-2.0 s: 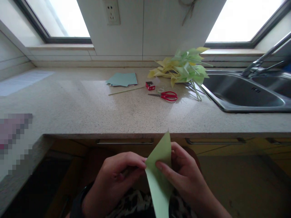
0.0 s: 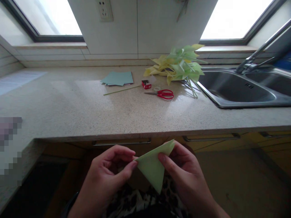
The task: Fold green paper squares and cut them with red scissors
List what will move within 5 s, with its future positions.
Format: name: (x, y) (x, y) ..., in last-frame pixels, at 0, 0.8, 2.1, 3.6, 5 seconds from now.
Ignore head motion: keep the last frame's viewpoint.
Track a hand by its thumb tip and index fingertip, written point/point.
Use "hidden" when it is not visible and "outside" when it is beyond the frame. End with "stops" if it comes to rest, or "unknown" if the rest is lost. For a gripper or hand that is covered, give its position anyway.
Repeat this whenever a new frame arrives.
folded green paper: (156, 165) (154, 168) (147, 168) (149, 173) (152, 171)
left hand: (139, 161)/(135, 156) (139, 163)/(142, 156) (134, 161)/(134, 158) (143, 165)/(145, 166) (142, 166)/(144, 161)
right hand: (158, 155)/(158, 155) (166, 150)/(163, 148) (165, 150)/(163, 150) (159, 164)/(157, 154) (165, 156)/(161, 158)

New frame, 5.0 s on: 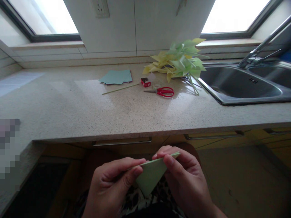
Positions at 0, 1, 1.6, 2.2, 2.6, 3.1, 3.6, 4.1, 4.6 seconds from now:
folded green paper: (152, 173) (152, 173) (147, 170) (146, 175) (148, 173) (147, 190) (153, 182) (159, 178) (158, 174)
left hand: (141, 167)/(143, 162) (143, 166)/(144, 161) (140, 160)/(143, 157) (143, 168)/(149, 166) (144, 167)/(145, 160) (150, 173)/(157, 171) (150, 170)/(156, 166) (142, 167)/(145, 165) (135, 164)/(139, 163)
right hand: (165, 156)/(161, 158) (167, 151)/(163, 151) (168, 147)/(161, 146) (156, 166)/(157, 159) (158, 162)/(162, 170) (150, 171)/(150, 173) (156, 162)/(158, 170) (161, 153)/(162, 161) (159, 147)/(159, 155)

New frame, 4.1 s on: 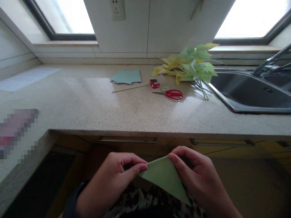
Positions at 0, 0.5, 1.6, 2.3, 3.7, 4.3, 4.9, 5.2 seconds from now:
folded green paper: (165, 177) (165, 174) (153, 181) (153, 189) (155, 123) (156, 123) (153, 123) (151, 122)
left hand: (149, 165)/(152, 164) (143, 162)/(145, 161) (152, 158)/(155, 166) (151, 157)/(151, 169) (129, 114)/(128, 119) (144, 127)/(150, 119) (148, 130)/(150, 121) (151, 135)/(152, 119)
right hand: (168, 153)/(168, 162) (166, 148)/(165, 156) (158, 164)/(159, 170) (150, 166)/(158, 180) (153, 110)/(157, 116) (155, 115)/(153, 112) (158, 124)/(152, 116) (151, 127)/(141, 113)

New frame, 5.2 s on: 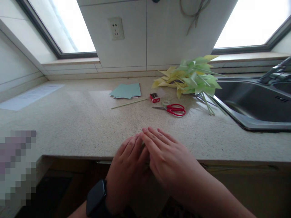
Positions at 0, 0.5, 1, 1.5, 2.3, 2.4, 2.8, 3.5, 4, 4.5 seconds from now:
folded green paper: (151, 145) (149, 144) (151, 143) (151, 143) (146, 143) (147, 143) (147, 144) (141, 150) (147, 131) (142, 100)
left hand: (151, 161)/(152, 141) (139, 158)/(142, 143) (132, 160)/(138, 144) (133, 162)/(135, 142) (146, 170)/(146, 149) (145, 169)/(145, 139) (134, 166)/(146, 140) (135, 161)/(140, 157) (143, 137)/(155, 130) (145, 94)/(151, 99)
right hand: (151, 154)/(139, 135) (155, 161)/(147, 135) (161, 164)/(153, 134) (172, 170)/(160, 140) (158, 165)/(150, 143) (159, 164)/(150, 143) (164, 162)/(151, 142) (160, 164)/(152, 162) (167, 130)/(165, 127) (172, 110)/(178, 110)

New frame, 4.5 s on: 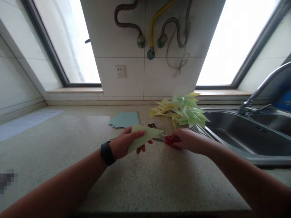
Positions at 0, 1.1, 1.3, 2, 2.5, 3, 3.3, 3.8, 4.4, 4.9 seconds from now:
folded green paper: (142, 136) (136, 131) (137, 132) (137, 135) (137, 136) (140, 140) stops
red scissors: (167, 140) (170, 144) (170, 142) (172, 142) (172, 144) (172, 146) stops
left hand: (145, 131)/(150, 134) (134, 123)/(144, 137) (137, 125)/(145, 138) (137, 128)/(141, 135) (139, 136)/(143, 141) (143, 140)/(146, 148) (145, 141)/(147, 149) (144, 141)/(146, 151) (143, 141)/(145, 150) (142, 142)/(146, 148)
right hand: (169, 142)/(175, 142) (175, 142)/(161, 153) (176, 141)/(162, 152) (180, 141)/(172, 152) (178, 142)/(171, 154) (179, 145)/(173, 158) (181, 145)/(173, 158) (180, 143)/(173, 156) (177, 152)/(175, 156) (174, 153)/(175, 156)

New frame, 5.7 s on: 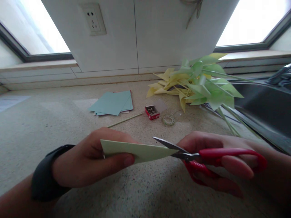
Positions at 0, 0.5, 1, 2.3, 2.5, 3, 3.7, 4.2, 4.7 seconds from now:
folded green paper: (130, 150) (131, 150) (130, 151) (134, 158) (134, 157) (139, 163) (141, 167) (141, 167) (139, 165)
red scissors: (199, 157) (200, 160) (197, 158) (194, 164) (193, 164) (192, 170) (190, 176) (189, 176) (187, 174)
left hand: (133, 162)/(149, 156) (136, 157)/(156, 156) (135, 157)/(156, 158) (136, 167)/(158, 167) (135, 166)/(156, 166) (140, 173)/(164, 165) (143, 175)/(166, 165) stops
right hand: (216, 173)/(202, 180) (221, 178)/(205, 179) (209, 175)/(202, 174) (196, 177)/(196, 175) (190, 173)/(196, 174) (206, 207)/(193, 180) (202, 216)/(195, 180) outside/(193, 184) (185, 202)/(194, 181)

